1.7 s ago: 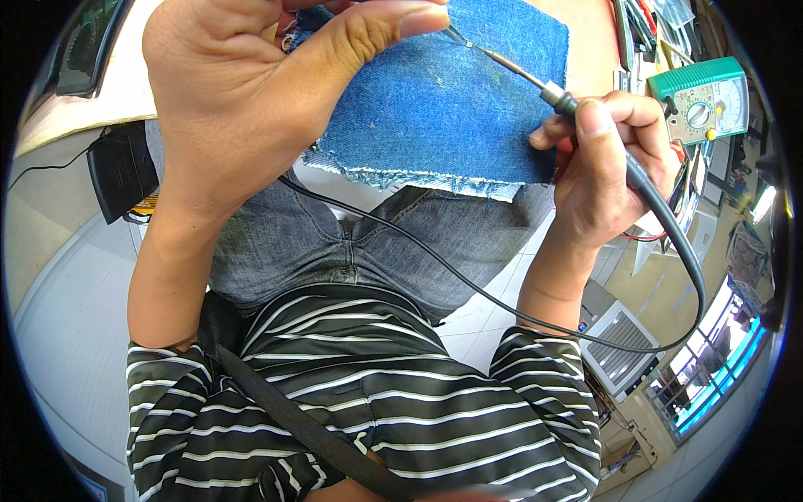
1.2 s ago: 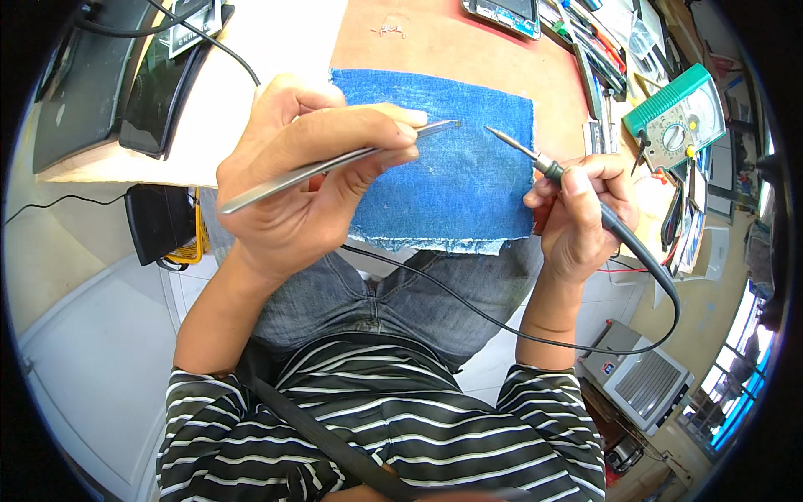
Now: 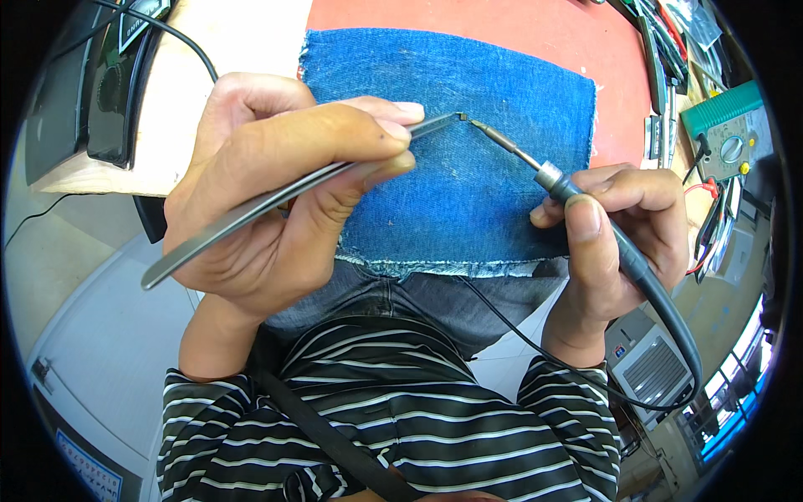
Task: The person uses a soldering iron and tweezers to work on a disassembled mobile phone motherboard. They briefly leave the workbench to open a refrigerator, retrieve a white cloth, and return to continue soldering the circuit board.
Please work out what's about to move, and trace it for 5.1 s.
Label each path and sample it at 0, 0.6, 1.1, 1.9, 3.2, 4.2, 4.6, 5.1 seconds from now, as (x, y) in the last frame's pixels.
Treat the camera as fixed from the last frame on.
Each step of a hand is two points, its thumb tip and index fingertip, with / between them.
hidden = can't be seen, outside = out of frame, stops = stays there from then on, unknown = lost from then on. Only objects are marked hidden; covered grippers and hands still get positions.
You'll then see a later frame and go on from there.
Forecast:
soldering iron: (600, 226) (606, 238) hidden hidden (725, 124) (669, 104) (666, 108) (666, 116)
metal tweezers: (314, 179) (326, 183) (149, 246) (84, 325) hidden hidden hidden hidden
tiny electronic component: (462, 115) (455, 119) (190, 206) hidden hidden hidden hidden hidden
left hand: (382, 163)/(379, 131) (376, 170)/(373, 157) (180, 237)/(146, 231) (87, 311)/(73, 314) unknown

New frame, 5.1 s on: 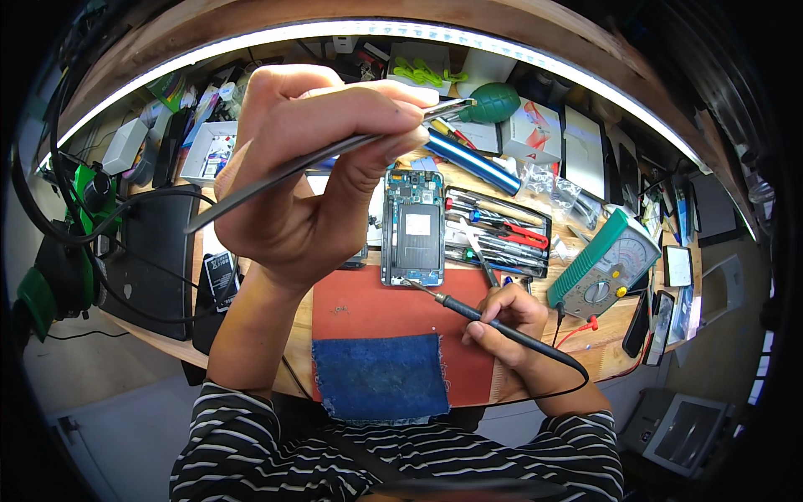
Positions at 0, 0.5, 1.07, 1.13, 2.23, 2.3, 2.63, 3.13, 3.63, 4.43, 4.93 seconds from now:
soldering iron: (494, 326) (496, 328) (494, 331) (494, 332) (544, 303) (543, 318) (538, 366) (523, 307) (441, 225) (502, 272) (469, 370)
metal tweezers: (334, 148) (335, 151) (339, 149) (340, 149) (282, 274) (283, 267) (292, 261) (291, 253) (296, 261) (305, 257) (320, 292)
disassembled phone with exposed motherboard: (413, 228) (413, 228) (413, 228) (413, 228) (413, 228) (413, 228) (413, 228) (413, 228) (412, 229) (451, 256) (406, 364)
tiny electronic component: (473, 102) (476, 104) (480, 108) (480, 107) (352, 267) (349, 271) (336, 288) (334, 284) (333, 289) (329, 283) (333, 311)
left hand: (405, 136)/(391, 105) (402, 137)/(392, 106) (404, 139)/(394, 110) (404, 141)/(394, 111) (306, 279)/(301, 268) (307, 273)/(303, 263) (310, 268)/(308, 260) (311, 264)/(308, 252) (315, 273)/(312, 260) (299, 259)/(300, 249) (311, 281)/(314, 269)
right hand: (467, 328)/(483, 318) (467, 328)/(484, 318) (463, 334)/(478, 326) (462, 334)/(478, 327) (543, 293)/(502, 264) (546, 309)/(502, 283) (542, 361)/(518, 331) (498, 286)/(488, 246) (393, 245)/(428, 215) (445, 282)/(479, 230) (429, 395)/(446, 360)

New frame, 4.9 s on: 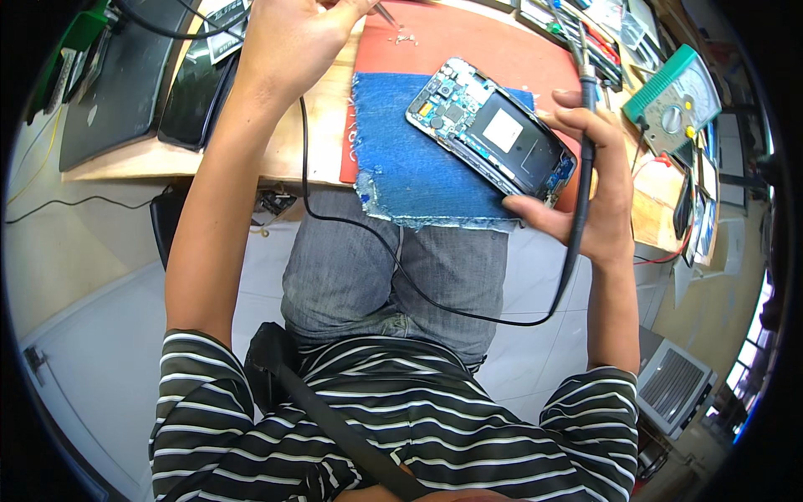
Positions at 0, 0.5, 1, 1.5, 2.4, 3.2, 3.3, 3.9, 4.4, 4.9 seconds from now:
soldering iron: (588, 132) (513, 23) (471, 19) (617, 55) (619, 192) (621, 178) (624, 176) (622, 183) (615, 183) (616, 187)
metal tweezers: (381, 11) (381, 12) (363, 2) (303, 7) outside (309, 72) stops
left hand: outside outside outside (332, 12)/outside outside (283, 69)/(312, 50) (284, 70)/(311, 52) (278, 78)/(289, 40) unknown
right hand: (516, 190)/(562, 109) (469, 60)/outside (443, 60)/outside (589, 47)/(583, 11) (617, 183)/(606, 158) (617, 159)/(615, 144) (619, 160)/(617, 143) (621, 172)/(618, 153) (612, 166)/(610, 153) (612, 168)/(609, 159)

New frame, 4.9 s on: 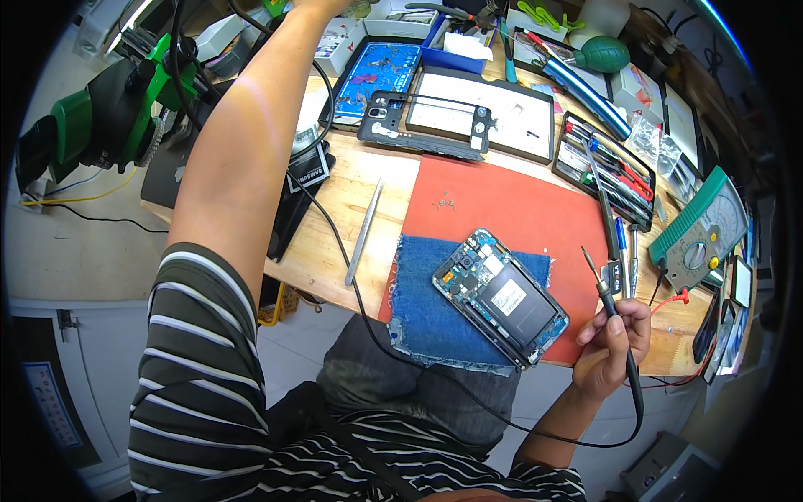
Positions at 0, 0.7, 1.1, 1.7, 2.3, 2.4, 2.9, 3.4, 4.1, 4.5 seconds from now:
soldering iron: (619, 334) (619, 332) (616, 323) stops
left hand: outside outside outside (434, 232)/(426, 219) (446, 241)/(440, 228) (445, 240)/(439, 227) (444, 241)/(441, 229) (442, 243)/(438, 229) (444, 244)/(438, 228) (449, 246)/(442, 230)
right hand: (617, 317)/(619, 305) (616, 315)/(618, 302) (614, 306)/(617, 293) (610, 307)/(620, 288) (612, 315)/(622, 293) stops

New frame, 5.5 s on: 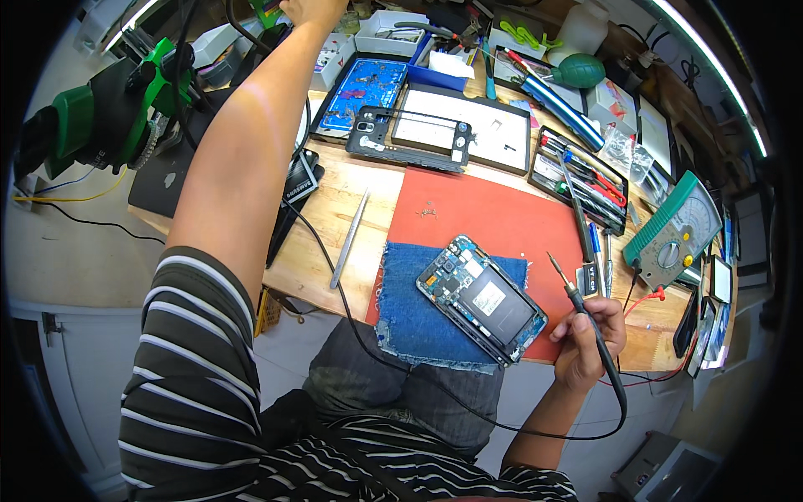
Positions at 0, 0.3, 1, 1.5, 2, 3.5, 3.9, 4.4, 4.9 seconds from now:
soldering iron: (591, 326) (593, 324) (616, 336) (581, 330) (531, 337) (527, 328) stops
left hand: outside outside (428, 290)/(485, 231) (438, 313)/(472, 227) (439, 322)/(454, 239) (436, 320)/(447, 239) stops
right hand: (578, 315)/(587, 304) (583, 316)/(593, 303) (629, 321)/(619, 314) (570, 318)/(579, 303) (518, 310)/(536, 317) (510, 304)/(531, 314) stops

